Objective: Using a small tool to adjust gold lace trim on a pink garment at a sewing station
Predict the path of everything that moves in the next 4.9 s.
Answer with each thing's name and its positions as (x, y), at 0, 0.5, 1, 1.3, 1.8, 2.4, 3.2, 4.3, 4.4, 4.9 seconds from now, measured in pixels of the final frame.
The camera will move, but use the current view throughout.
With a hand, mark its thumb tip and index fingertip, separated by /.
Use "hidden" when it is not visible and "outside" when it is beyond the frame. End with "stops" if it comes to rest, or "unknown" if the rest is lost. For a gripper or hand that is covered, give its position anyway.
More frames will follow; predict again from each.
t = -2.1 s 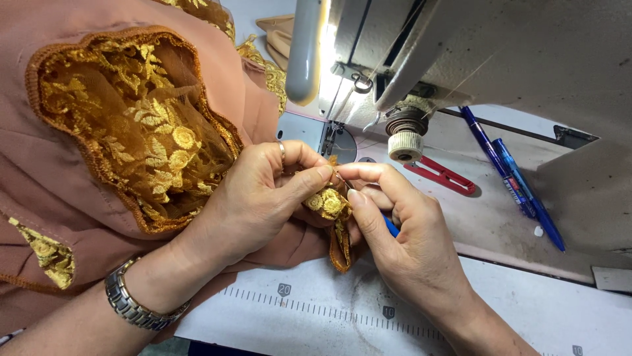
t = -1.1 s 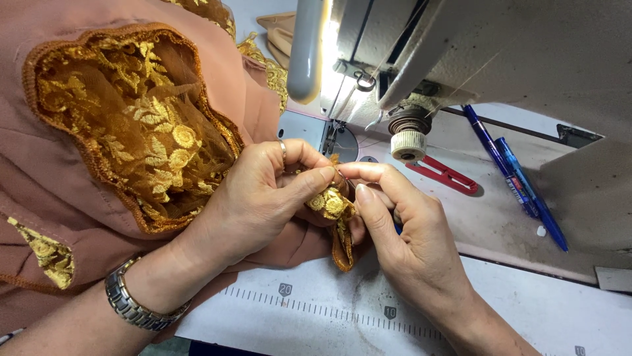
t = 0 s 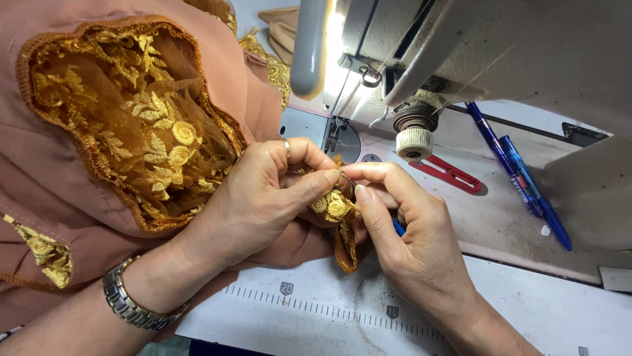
blue-handled seam ripper: (392, 222) (392, 222) (392, 222) (384, 218) (405, 208) (405, 199) (400, 198) (397, 219) stops
left hand: (337, 174)/(335, 183) (337, 176)/(336, 187) (342, 184)/(338, 194) (342, 182)/(339, 190) (348, 189)/(338, 202) (342, 183)/(337, 199) (348, 193)/(339, 206) (340, 171)/(340, 185) stops
right hand: (359, 190)/(340, 179) (356, 195)/(341, 185) (357, 197)/(350, 193) (372, 189)/(350, 178) (364, 177)/(367, 191) (363, 192)/(356, 193) (359, 191)/(353, 191) (363, 187)/(346, 176) stops

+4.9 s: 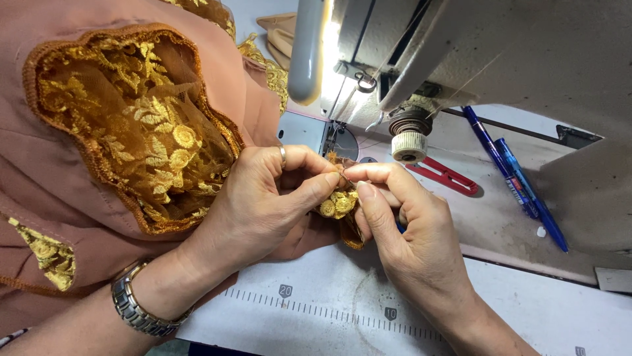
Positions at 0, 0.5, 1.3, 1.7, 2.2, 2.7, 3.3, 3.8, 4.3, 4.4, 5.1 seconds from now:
blue-handled seam ripper: (395, 222) (395, 222) (394, 222) (394, 224) (394, 223) (393, 223) (393, 224) (398, 207) (400, 197) (406, 196) (392, 217)
left hand: (339, 177)/(338, 190) (339, 173)/(336, 191) (338, 174)/(338, 191) (339, 177)/(339, 193) (339, 178)/(337, 195) (337, 177)/(336, 191) (340, 182)/(336, 196) (353, 191)/(346, 209) (349, 186)/(342, 204) (344, 182)/(336, 207) (338, 170)/(330, 183)
right hand: (360, 189)/(345, 181) (361, 189)/(343, 181) (362, 189)/(343, 182) (360, 193)/(344, 182) (360, 191)/(344, 184) (361, 193)/(343, 184) (359, 193)/(349, 190) (366, 176)/(364, 193) (367, 188)/(359, 182) (372, 185)/(368, 179) (362, 185)/(343, 177)

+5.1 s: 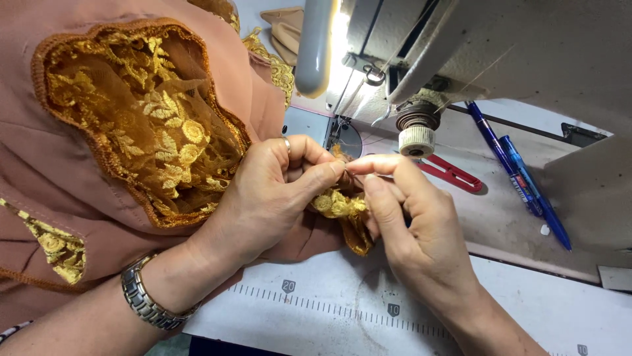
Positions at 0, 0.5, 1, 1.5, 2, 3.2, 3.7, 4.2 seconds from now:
blue-handled seam ripper: (397, 213) (398, 216) (398, 216) (396, 218) (413, 185) (396, 196) (398, 211) (402, 216)
left hand: (343, 166)/(335, 178) (338, 160)/(336, 180) (340, 169)/(340, 182) (346, 182)/(345, 191) (348, 179)/(344, 193) (351, 185)/(345, 202) (341, 171)/(341, 184) (344, 174)/(350, 183)
right hand: (368, 180)/(348, 172) (363, 184)/(343, 173) (363, 183)/(348, 175) (361, 186)/(359, 192) (381, 167)/(381, 171) (363, 184)/(361, 182) (372, 178)/(353, 169) (365, 185)/(353, 172)

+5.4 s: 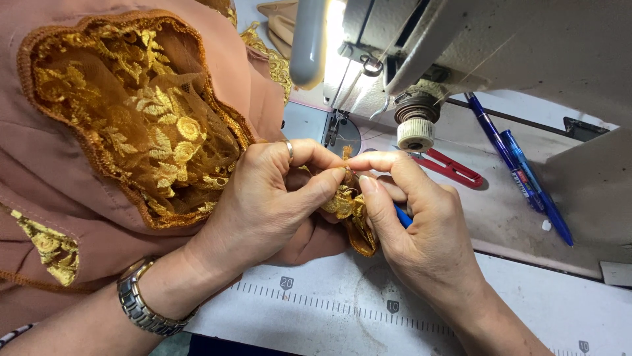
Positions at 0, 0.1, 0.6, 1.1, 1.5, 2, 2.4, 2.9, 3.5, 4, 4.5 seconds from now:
blue-handled seam ripper: (400, 214) (400, 214) (400, 215) (401, 217) (401, 217) (400, 218) (398, 220) (411, 193) (405, 195) (400, 197) (407, 208)
left hand: (343, 171)/(348, 181) (344, 172)/(349, 182) (344, 172)/(344, 184) (339, 171)/(344, 187) (341, 172)/(343, 186) (342, 175)/(344, 189) (347, 179)/(344, 196) (346, 172)/(346, 194) (342, 174)/(340, 195) (357, 192)/(333, 200) (345, 173)/(338, 191)
right hand: (363, 184)/(350, 171) (363, 183)/(351, 170) (361, 184)/(351, 176) (363, 187)/(350, 174) (363, 187)/(349, 174) (362, 188)/(351, 177) (361, 189)/(361, 187) (365, 176)/(362, 153) (371, 182)/(373, 181) (367, 184)/(371, 186) (372, 178)/(369, 161)

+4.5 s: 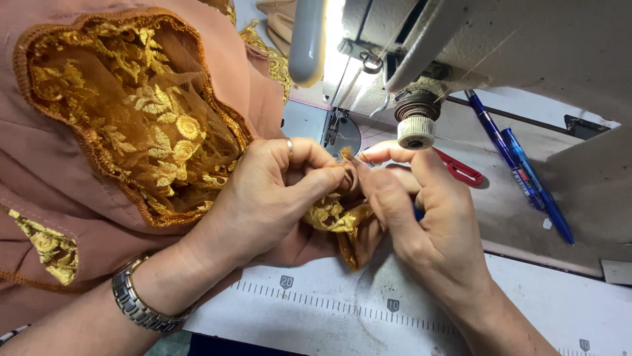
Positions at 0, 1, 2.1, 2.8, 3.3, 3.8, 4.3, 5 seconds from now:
blue-handled seam ripper: (407, 206) (399, 212) (398, 213) (398, 213) (387, 215) (417, 189) (405, 195) (410, 211)
left hand: (345, 171)/(338, 189) (338, 166)/(341, 185) (338, 170)/(344, 187) (339, 170)/(341, 189) (342, 181)/(335, 205) (351, 185)/(347, 198) (352, 190)/(344, 201) (345, 174)/(343, 181)
right hand: (372, 176)/(369, 159) (361, 183)/(347, 172) (362, 186)/(347, 172) (361, 185)/(349, 175) (352, 184)/(348, 189) (370, 174)/(365, 170) (368, 181)/(370, 185) (374, 178)/(358, 167)

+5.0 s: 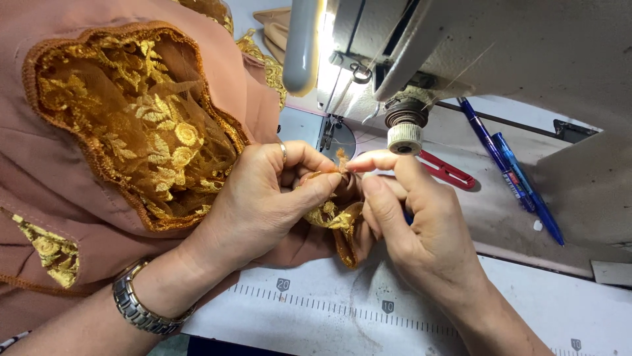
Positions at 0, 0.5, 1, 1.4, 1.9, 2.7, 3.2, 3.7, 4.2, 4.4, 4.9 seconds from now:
blue-handled seam ripper: (402, 212) (397, 215) (396, 214) (396, 215) (397, 215) (396, 216) (401, 213) (395, 195) (392, 193) stops
right hand: (367, 180)/(351, 170) (359, 188)/(346, 172) (360, 188)/(345, 175) (360, 189)/(345, 176) (360, 184)/(342, 175) (358, 186)/(345, 175) (363, 182)/(348, 173) (361, 184)/(359, 189) (349, 186)/(352, 184) (356, 186)/(356, 186) (361, 178)/(359, 183)

